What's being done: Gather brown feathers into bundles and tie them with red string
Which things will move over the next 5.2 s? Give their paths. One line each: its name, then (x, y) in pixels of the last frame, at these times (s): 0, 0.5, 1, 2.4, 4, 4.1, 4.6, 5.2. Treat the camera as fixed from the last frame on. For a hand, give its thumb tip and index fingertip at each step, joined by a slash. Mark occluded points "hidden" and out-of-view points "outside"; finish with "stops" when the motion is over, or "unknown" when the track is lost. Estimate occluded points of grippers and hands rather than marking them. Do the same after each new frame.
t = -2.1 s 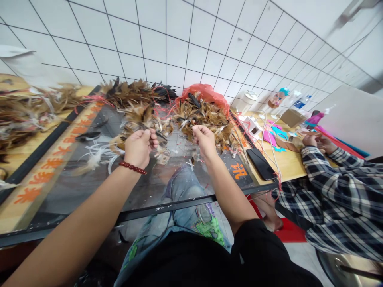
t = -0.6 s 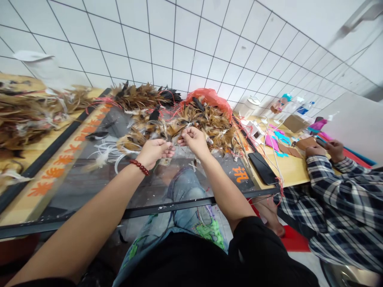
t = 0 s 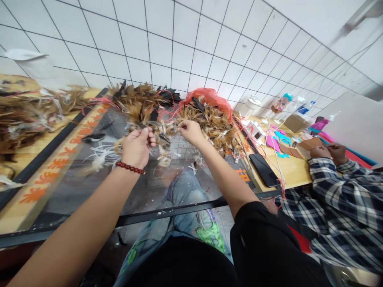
bundle of brown feathers: (141, 116) (137, 120) (165, 132) (181, 143) outside outside (130, 118) (144, 124)
left hand: (151, 128)/(152, 131) (146, 129)/(146, 132) (172, 141)/(170, 146) (178, 157)/(180, 160) outside/(21, 112) (18, 121)/(12, 117) (136, 140)/(135, 142) (149, 137)/(149, 142)
right hand: (180, 129)/(179, 129) (168, 128)/(171, 130) (169, 143)/(170, 145) (176, 150)/(179, 154) (133, 148)/(134, 146) (129, 146)/(132, 148) (151, 130)/(147, 133) (151, 152)/(148, 145)

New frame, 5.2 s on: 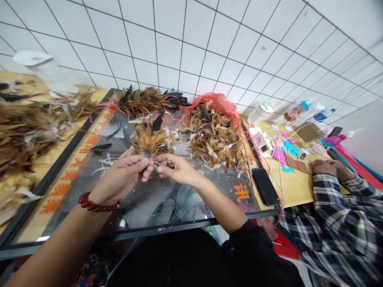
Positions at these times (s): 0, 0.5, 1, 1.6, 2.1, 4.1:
bundle of brown feathers: (149, 143) (164, 153) (166, 155) (162, 151) (159, 152) (151, 152)
left hand: (153, 163)/(153, 166) (167, 173)/(161, 180) (166, 170)/(165, 176) (165, 171)/(160, 173) (161, 171)/(161, 169) (155, 169)/(152, 168)
right hand: (155, 170)/(152, 161) (172, 158)/(168, 164) (173, 167)/(174, 170) (183, 179)/(180, 183) (270, 183)/(266, 182) (204, 167)/(200, 163)

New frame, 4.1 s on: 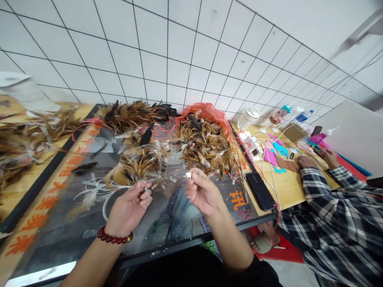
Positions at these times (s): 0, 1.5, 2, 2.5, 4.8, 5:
bundle of brown feathers: (141, 168) (136, 170) (137, 170) (140, 167) (141, 157) (147, 158)
left hand: (146, 186)/(141, 186) (142, 184)/(140, 187) (143, 185)/(140, 187) (146, 185)/(144, 187) (153, 166)/(152, 172) (154, 168)/(153, 172)

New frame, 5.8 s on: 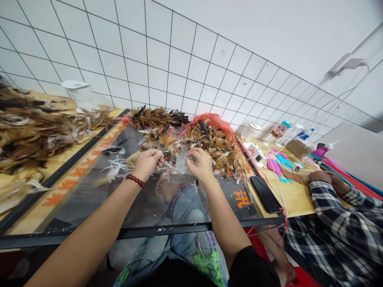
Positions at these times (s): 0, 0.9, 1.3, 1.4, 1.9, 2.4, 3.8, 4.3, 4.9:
bundle of brown feathers: (164, 146) (170, 150) (171, 151) (169, 150) (140, 151) (160, 157) (168, 163) (158, 155) (166, 166)
left hand: (163, 152)/(163, 158) (177, 157)/(173, 166) (177, 159)/(174, 166) (175, 156)/(172, 160) (132, 134)/(132, 137) (170, 155)/(167, 158) (172, 159)/(173, 161) (160, 150)/(161, 150) (174, 158)/(171, 159)
right hand: (187, 157)/(185, 156) (172, 156)/(173, 166) (170, 159)/(174, 168) (169, 159)/(171, 169) (174, 164)/(171, 167) (172, 162)/(169, 161) (176, 153)/(175, 154) (177, 152)/(177, 155) (171, 155)/(170, 157)

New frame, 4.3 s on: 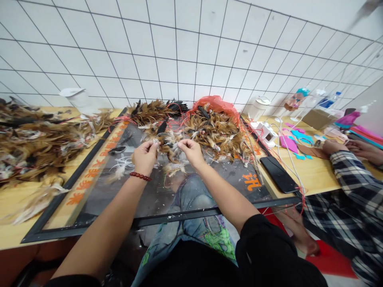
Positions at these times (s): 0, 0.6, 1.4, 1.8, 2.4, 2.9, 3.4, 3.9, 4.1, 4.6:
bundle of brown feathers: (159, 149) (168, 159) (168, 160) (156, 154) (164, 158) (167, 162) (153, 152) (167, 162) (163, 160) (161, 155)
left hand: (160, 144)/(161, 144) (174, 149)/(171, 151) (175, 151)/(172, 155) (154, 135)/(154, 141) (168, 143)/(167, 146) (175, 151)/(173, 155) (151, 135)/(151, 140) (173, 151)/(171, 154) (170, 148)/(168, 150) (163, 142)/(162, 146)
right hand: (176, 143)/(178, 146) (171, 148)/(170, 149) (173, 148)/(171, 149) (185, 152)/(179, 150) (172, 146)/(171, 145) (172, 145)/(171, 143) (187, 165)/(185, 164) (179, 155)/(176, 154) (181, 163)/(178, 160) (184, 141)/(182, 142)

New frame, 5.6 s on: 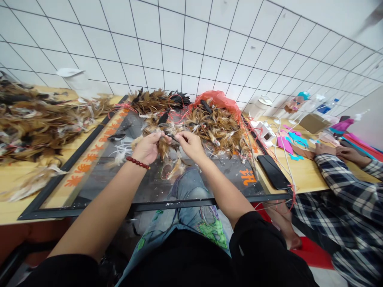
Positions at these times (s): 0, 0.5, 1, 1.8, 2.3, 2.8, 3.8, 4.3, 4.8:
bundle of brown feathers: (164, 146) (165, 150) (169, 157) (120, 132) (148, 142) (167, 154) (169, 156) stops
left hand: (166, 132)/(165, 135) (173, 137)/(170, 141) (180, 144)/(177, 150) (107, 121)/(113, 122) (142, 126)/(145, 128) (180, 143)/(177, 148) (183, 146)/(179, 150) (182, 147)/(180, 149) (182, 146)/(181, 147)
right hand: (175, 137)/(173, 139) (176, 137)/(172, 134) (173, 139)/(175, 141) (175, 138)/(172, 140) (192, 149)/(190, 150) (191, 140)/(186, 137) (181, 146)/(182, 148) (184, 143)/(183, 146) (182, 146)/(179, 149)

